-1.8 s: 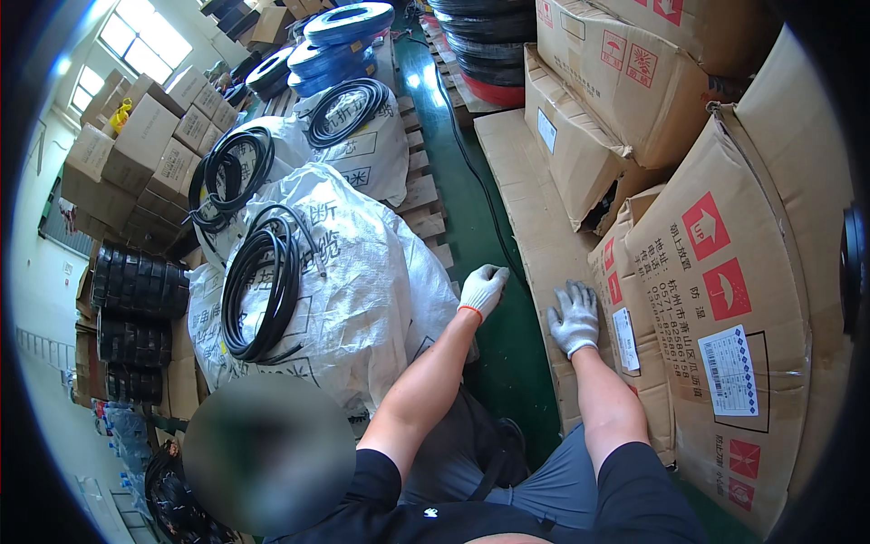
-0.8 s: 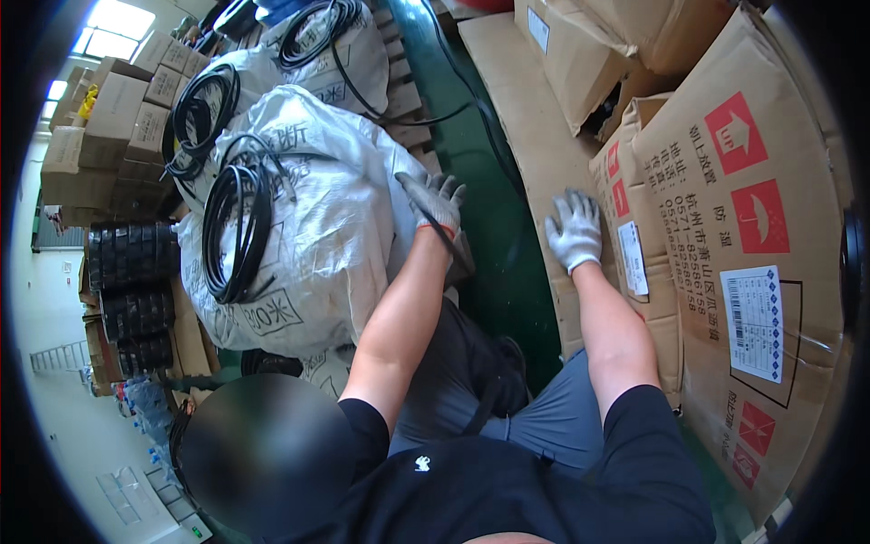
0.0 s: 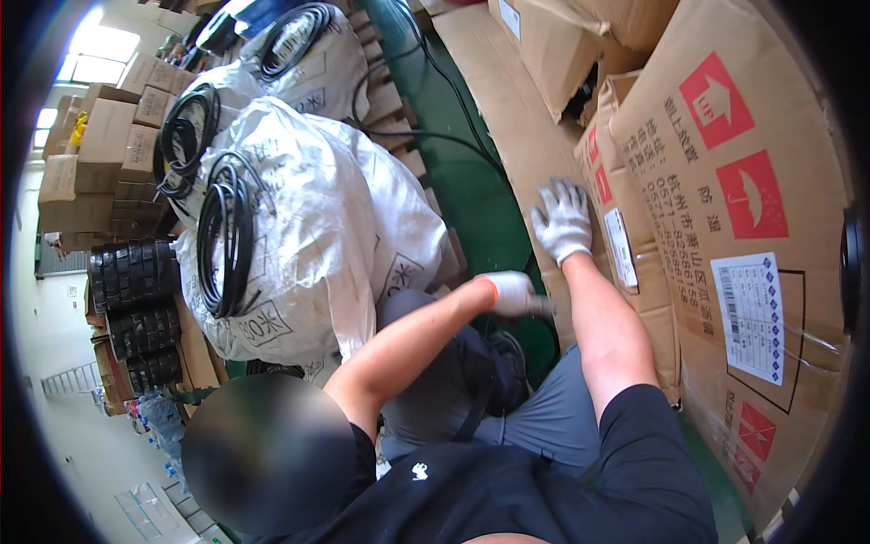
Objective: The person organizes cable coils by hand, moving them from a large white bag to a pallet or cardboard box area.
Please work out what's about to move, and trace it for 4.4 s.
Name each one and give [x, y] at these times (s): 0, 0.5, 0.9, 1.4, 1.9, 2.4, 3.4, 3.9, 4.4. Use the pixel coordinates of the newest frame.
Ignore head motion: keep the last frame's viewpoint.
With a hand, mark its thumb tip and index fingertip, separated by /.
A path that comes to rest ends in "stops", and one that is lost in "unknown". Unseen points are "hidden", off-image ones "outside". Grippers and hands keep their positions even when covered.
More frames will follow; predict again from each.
long black cable: [469, 146] [450, 139] [443, 141] [469, 217] [396, 215] [368, 198] [445, 144] [469, 165] [472, 146]
left hand: [545, 312]/[517, 317] [521, 322]/[508, 354] [508, 334]/[505, 368] [475, 381]/[481, 405] [307, 399]/[385, 411] [263, 412]/[360, 407] [446, 202]/[465, 213] [508, 250]/[502, 257] [486, 215]/[484, 222]

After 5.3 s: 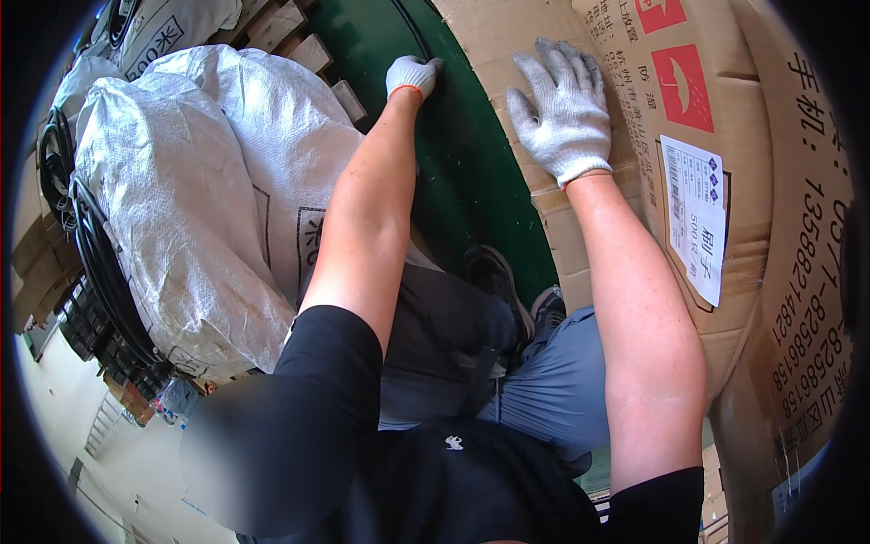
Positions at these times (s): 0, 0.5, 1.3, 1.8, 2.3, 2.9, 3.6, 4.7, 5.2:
long black cable: [412, 30] [421, 33] [414, 31] [409, 15] outside outside outside hidden hidden
left hand: [443, 61]/[426, 68] [448, 60]/[426, 70] [446, 61]/[425, 68] [448, 59]/[426, 66] [452, 67]/[432, 75] [452, 66]/[433, 74] [454, 59]/[441, 67] outside unknown

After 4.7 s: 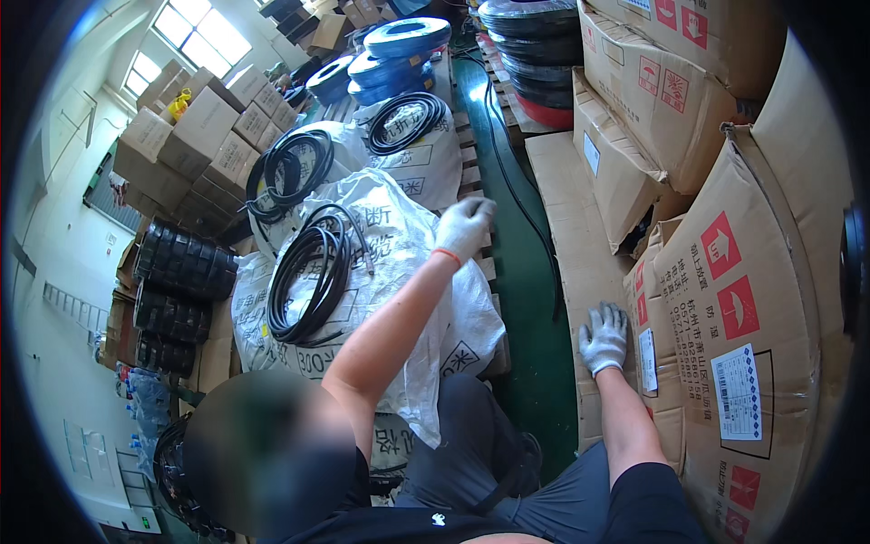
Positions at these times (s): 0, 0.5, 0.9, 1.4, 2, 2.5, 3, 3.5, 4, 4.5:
left hand: [493, 206]/[492, 208] [437, 172]/[430, 172] [425, 171]/[417, 171] [426, 166]/[419, 168] [425, 162]/[422, 169] [425, 158]/[422, 167] [449, 243]/[439, 232] [438, 258]/[426, 247] [442, 256]/[426, 250] [426, 231]/[422, 229]

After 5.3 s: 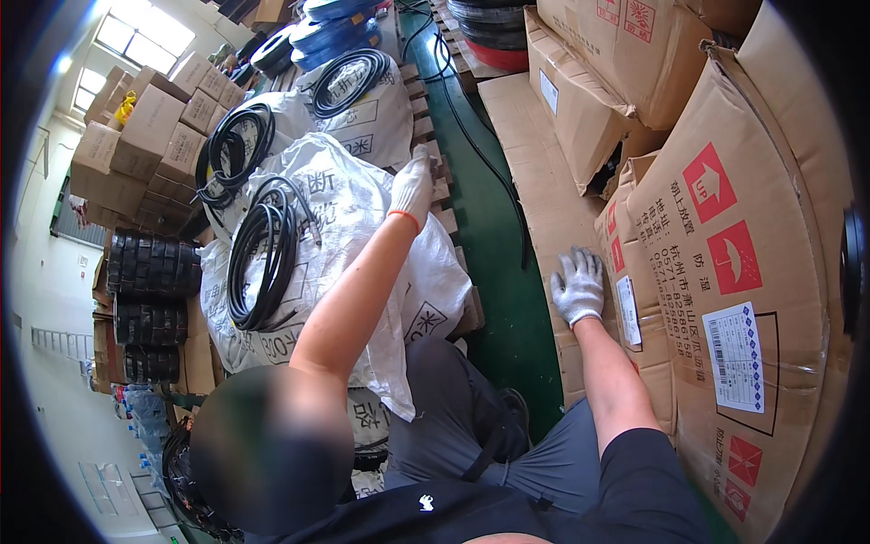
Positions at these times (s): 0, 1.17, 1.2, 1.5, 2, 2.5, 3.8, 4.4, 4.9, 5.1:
long black cable: [473, 147] [473, 147] [473, 147] [473, 147] [473, 147] [473, 147] [507, 193] [491, 225] [502, 231] [498, 231]
left hand: [421, 146]/[437, 163] [398, 270]/[392, 253] [400, 270]/[394, 252] [410, 270]/[400, 254] [391, 223]/[392, 216] [410, 124]/[390, 134] [519, 230]/[519, 240] [496, 276]/[490, 277] [505, 263]/[496, 264] [502, 261]/[494, 264]

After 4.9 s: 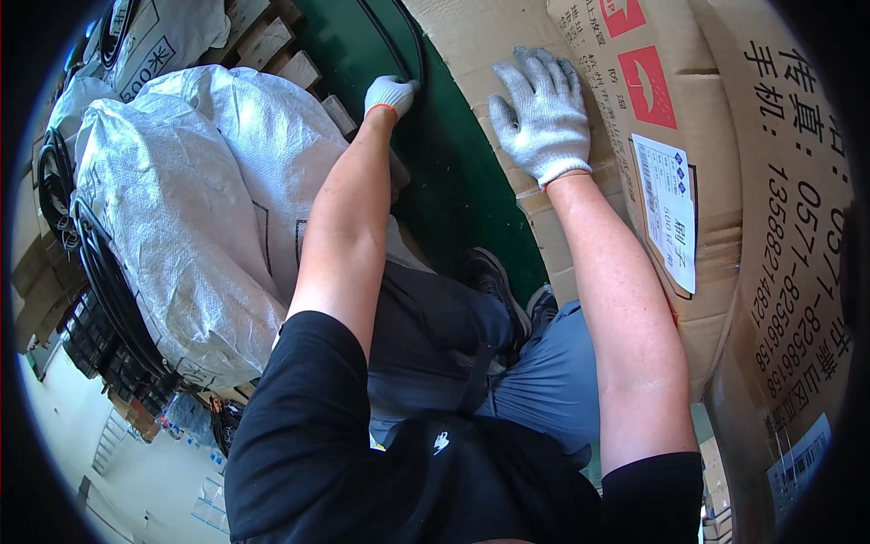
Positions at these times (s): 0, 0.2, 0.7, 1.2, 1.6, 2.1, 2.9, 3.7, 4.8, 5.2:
long black cable: [390, 48] [387, 50] [389, 54] [395, 51] [354, 17] outside outside outside stops
left hand: [413, 84]/[401, 88] [408, 83]/[399, 89] [413, 87]/[400, 91] [417, 88]/[402, 92] [418, 93]/[404, 98] [420, 92]/[406, 97] [421, 91]/[406, 97] [434, 76]/[410, 72] [470, 98]/[459, 84] [417, 106]/[407, 102]

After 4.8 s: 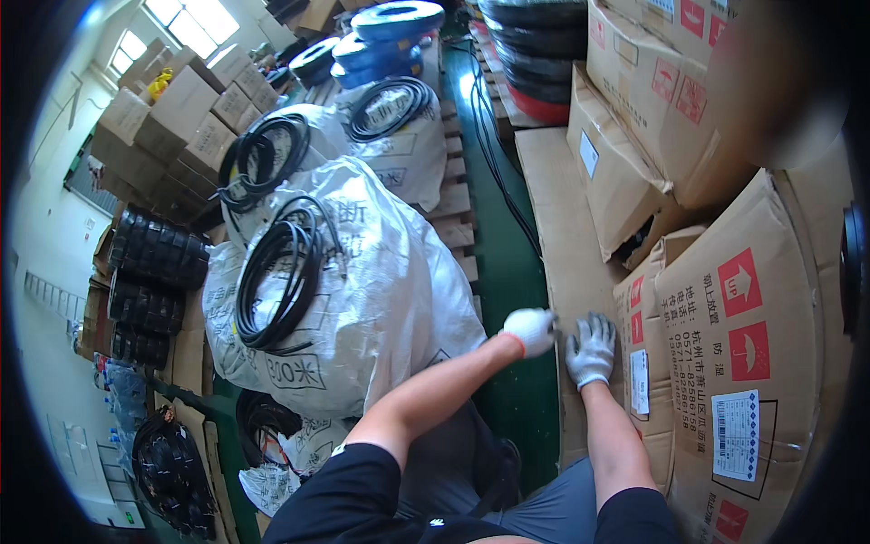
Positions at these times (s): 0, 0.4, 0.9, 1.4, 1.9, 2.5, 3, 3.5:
left hand: [551, 331]/[547, 322] [524, 324]/[517, 320] [539, 328]/[530, 323] [542, 329]/[532, 327] [543, 329]/[533, 327] [543, 330]/[535, 325] [542, 331]/[533, 327] [519, 317]/[508, 315]

